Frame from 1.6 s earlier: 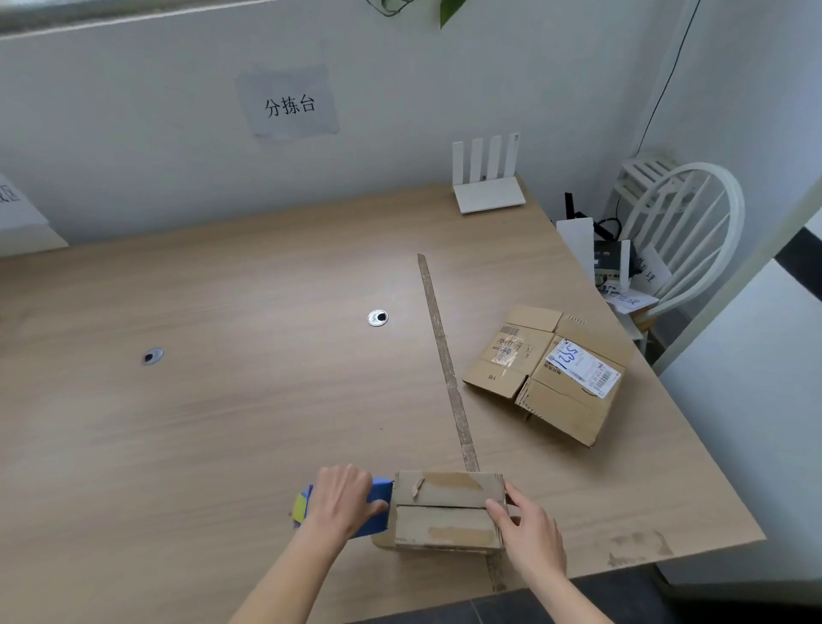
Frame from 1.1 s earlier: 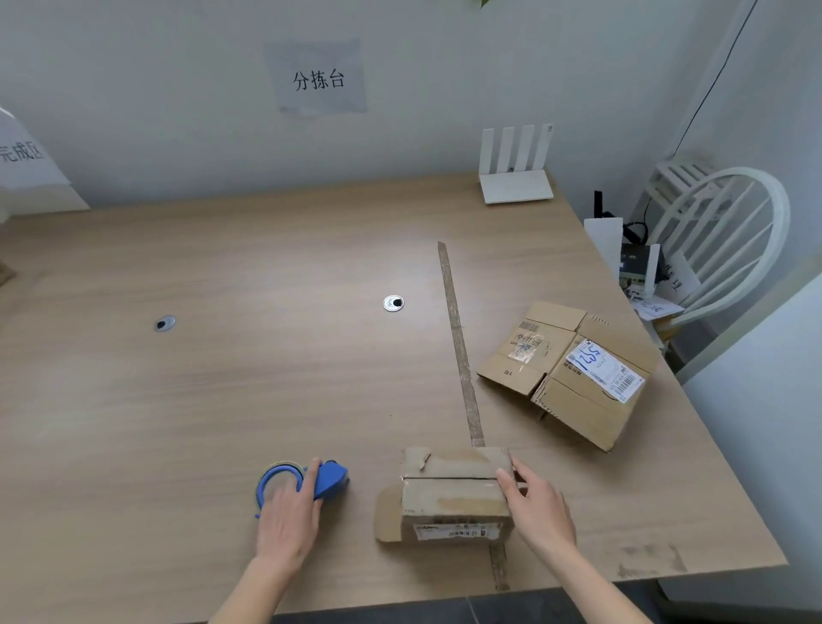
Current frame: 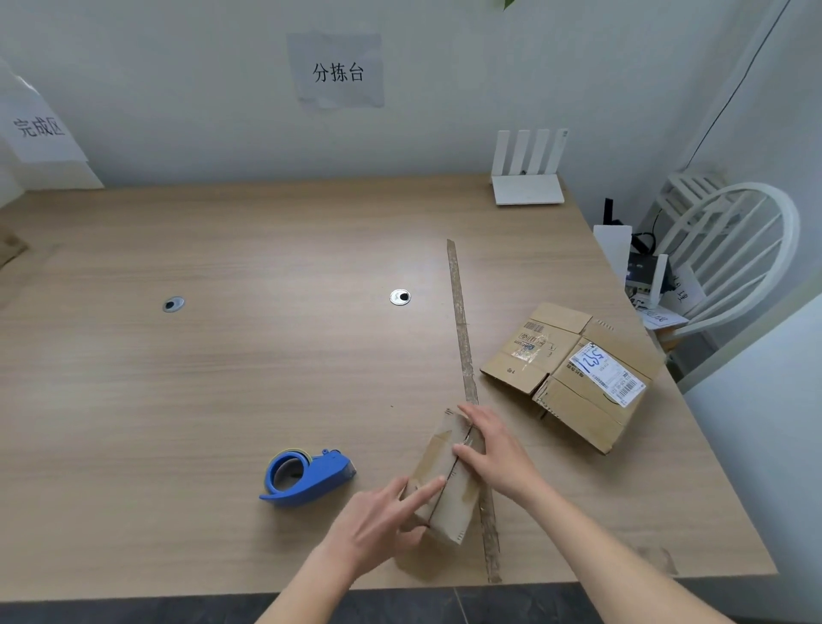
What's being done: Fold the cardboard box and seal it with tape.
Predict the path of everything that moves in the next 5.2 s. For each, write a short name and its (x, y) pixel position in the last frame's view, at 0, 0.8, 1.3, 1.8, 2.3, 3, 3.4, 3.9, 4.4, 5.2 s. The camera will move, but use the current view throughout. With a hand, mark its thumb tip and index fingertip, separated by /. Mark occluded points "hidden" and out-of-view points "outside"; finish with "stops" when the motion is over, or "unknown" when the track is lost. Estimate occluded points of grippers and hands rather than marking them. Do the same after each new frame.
small worn cardboard box: (450, 476) (453, 455) (455, 465) (455, 465) (455, 465) (455, 465) (455, 465) (455, 465) (455, 465) (450, 450)
blue tape dispenser: (307, 476) (307, 476) (314, 474) (350, 441) (376, 440) (392, 435) (357, 459) (363, 474) (381, 486) (364, 494)
left hand: (422, 547)/(441, 486) (424, 492)/(416, 453) (337, 469)/(326, 442) (370, 442)/(372, 406) (396, 440)/(402, 396) (416, 422)/(419, 392) (396, 443)/(387, 424) (399, 456)/(384, 445) (411, 469)/(387, 464) (393, 478)/(369, 471)
right hand: (452, 448)/(458, 409) (456, 443)/(457, 404) (463, 448)/(467, 409) (395, 419)/(389, 399) (417, 419)/(405, 404) (437, 423)/(444, 428) (508, 444)/(508, 448) (520, 479)/(520, 485) (496, 495)/(492, 496) (429, 478)/(496, 436)

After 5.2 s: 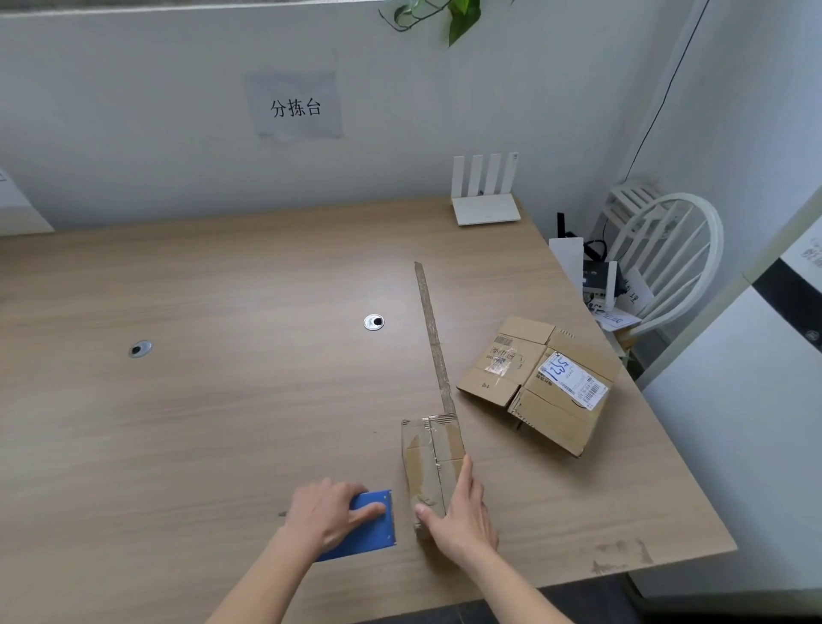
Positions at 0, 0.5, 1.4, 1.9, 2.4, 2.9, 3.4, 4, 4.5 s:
small worn cardboard box: (434, 470) (434, 470) (425, 470) (420, 492) (412, 462) (401, 467) stops
blue tape dispenser: (355, 525) (357, 526) (320, 509) (304, 519) (304, 519) (304, 519) (320, 522) (233, 482) (259, 534)
left hand: (382, 505)/(357, 500) (387, 503)/(350, 513) (350, 509)/(336, 476) (400, 538)/(393, 446) (429, 495)/(375, 438) (369, 498)/(346, 461) (337, 526)/(334, 492) (263, 483)/(276, 428) (304, 501)/(300, 465)
right hand: (416, 500)/(476, 451) (417, 503)/(474, 450) (419, 512)/(464, 441) (467, 511)/(416, 446) (426, 478)/(424, 446) (417, 489)/(413, 447) (423, 481)/(418, 437) (296, 438)/(290, 443) (443, 488)/(442, 502)

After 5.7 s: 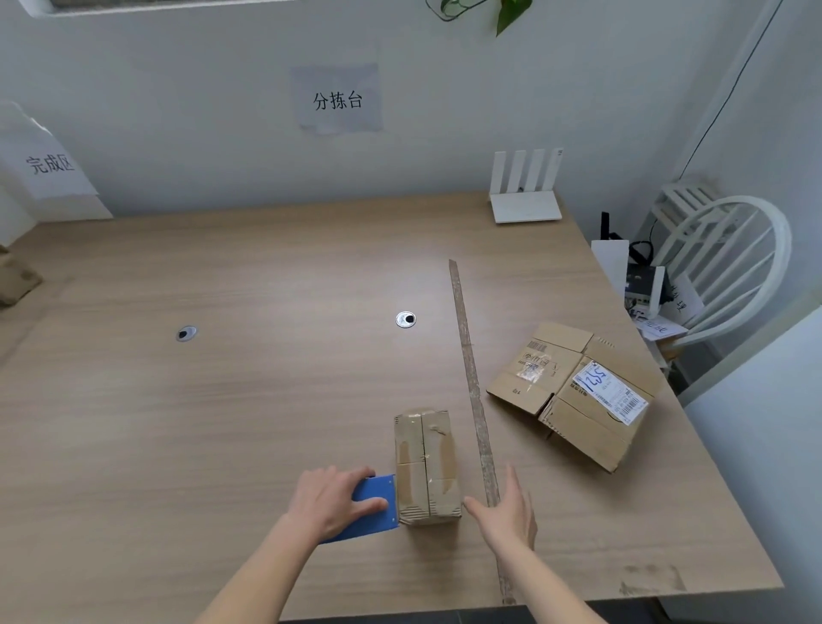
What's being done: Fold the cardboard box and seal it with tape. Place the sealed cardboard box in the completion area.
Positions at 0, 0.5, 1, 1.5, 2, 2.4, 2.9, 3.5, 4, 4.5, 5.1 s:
small worn cardboard box: (426, 467) (423, 458) (426, 457) (426, 460) (428, 408) (404, 282) (204, 303) outside outside outside outside
blue tape dispenser: (361, 507) (340, 520) (370, 494) (360, 485) (328, 495) (328, 495) hidden hidden hidden hidden hidden
left hand: (384, 495)/(371, 473) (369, 506)/(360, 478) (387, 486)/(371, 468) (380, 486)/(368, 468) (391, 395)/(404, 396) (390, 308)/(324, 287) (196, 339)/(114, 298) outside outside outside outside
right hand: (469, 495)/(500, 467) (411, 495)/(451, 439) (411, 493)/(457, 437) (411, 483)/(447, 448) (429, 389)/(463, 360) (411, 305)/(457, 240) (222, 313)/(241, 189) outside outside outside outside

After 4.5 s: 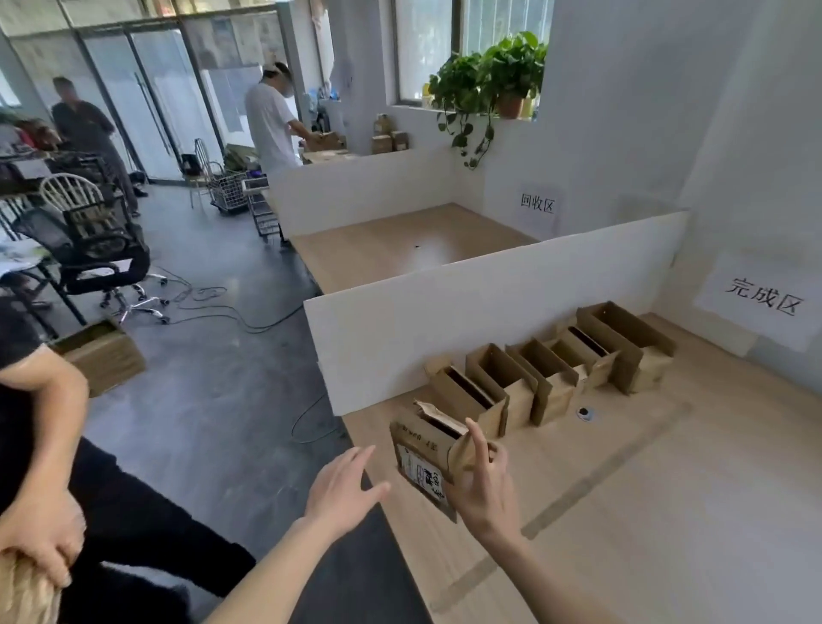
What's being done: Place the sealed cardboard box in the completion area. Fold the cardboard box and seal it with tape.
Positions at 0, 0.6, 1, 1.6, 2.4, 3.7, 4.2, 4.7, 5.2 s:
small worn cardboard box: (434, 458) (425, 421) (429, 409) (425, 428) (425, 428) hidden hidden hidden hidden
left hand: (389, 479)/(371, 440) (423, 439)/(416, 412) (428, 431)/(418, 403) (412, 441)/(403, 402) unknown
right hand: (439, 479)/(469, 418) (433, 457)/(448, 415) (441, 440)/(454, 403) (447, 468)/(467, 418) unknown

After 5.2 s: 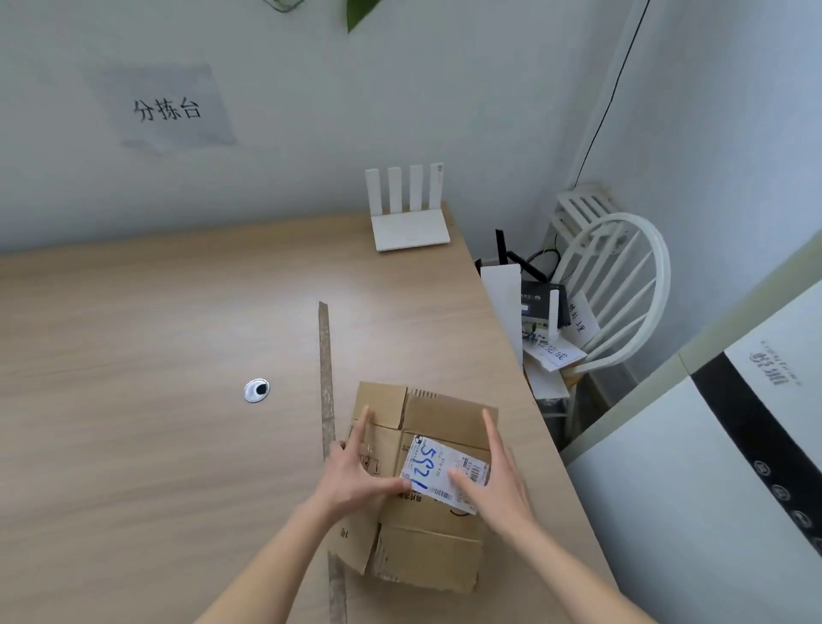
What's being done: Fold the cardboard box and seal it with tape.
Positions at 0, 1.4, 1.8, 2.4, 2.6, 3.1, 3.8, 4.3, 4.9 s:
cardboard box with blue-numbered white label: (417, 486) outside outside outside outside outside outside outside outside
left hand: (415, 486)/(370, 403) outside outside outside outside outside outside outside outside
right hand: (449, 468)/(489, 406) outside outside outside/(219, 588) outside/(226, 613) outside/(192, 607) outside/(194, 603) outside/(197, 604) outside

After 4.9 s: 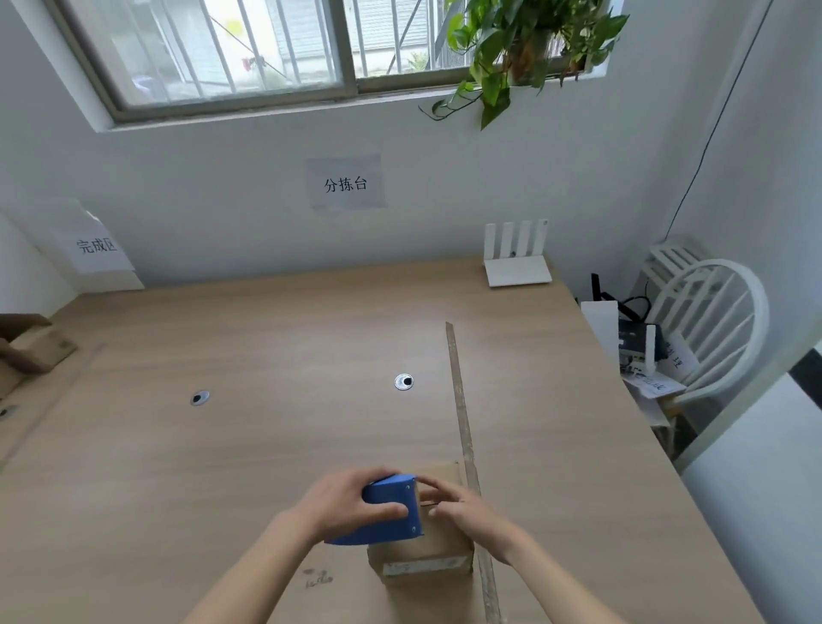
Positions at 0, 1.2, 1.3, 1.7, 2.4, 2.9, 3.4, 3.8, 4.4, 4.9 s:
blue tape dispenser: (381, 509) (407, 497) (411, 498) (422, 500) (424, 494) (345, 503) (314, 522) (321, 541) (298, 533) (300, 529)
cardboard box with blue-numbered white label: (425, 538) (417, 544) (417, 544) (417, 544) (417, 544) (422, 520) (407, 521) (380, 512) (368, 501) (377, 480)
left hand: (404, 505)/(407, 479) (438, 490)/(415, 475) (442, 493)/(418, 476) (455, 497)/(432, 477) (455, 487)/(435, 465) (375, 495)/(342, 484) (340, 511)/(312, 508) (345, 532)/(322, 530) (306, 553)/(318, 513) (301, 547)/(318, 512)
right hand: (436, 509)/(410, 481) (461, 495)/(469, 483) (467, 494)/(476, 481) (482, 494)/(490, 483) (459, 496)/(464, 495) (450, 498)/(465, 494) (444, 499)/(457, 496) (383, 499)/(450, 466) (383, 501)/(379, 447) (387, 527)/(395, 455)

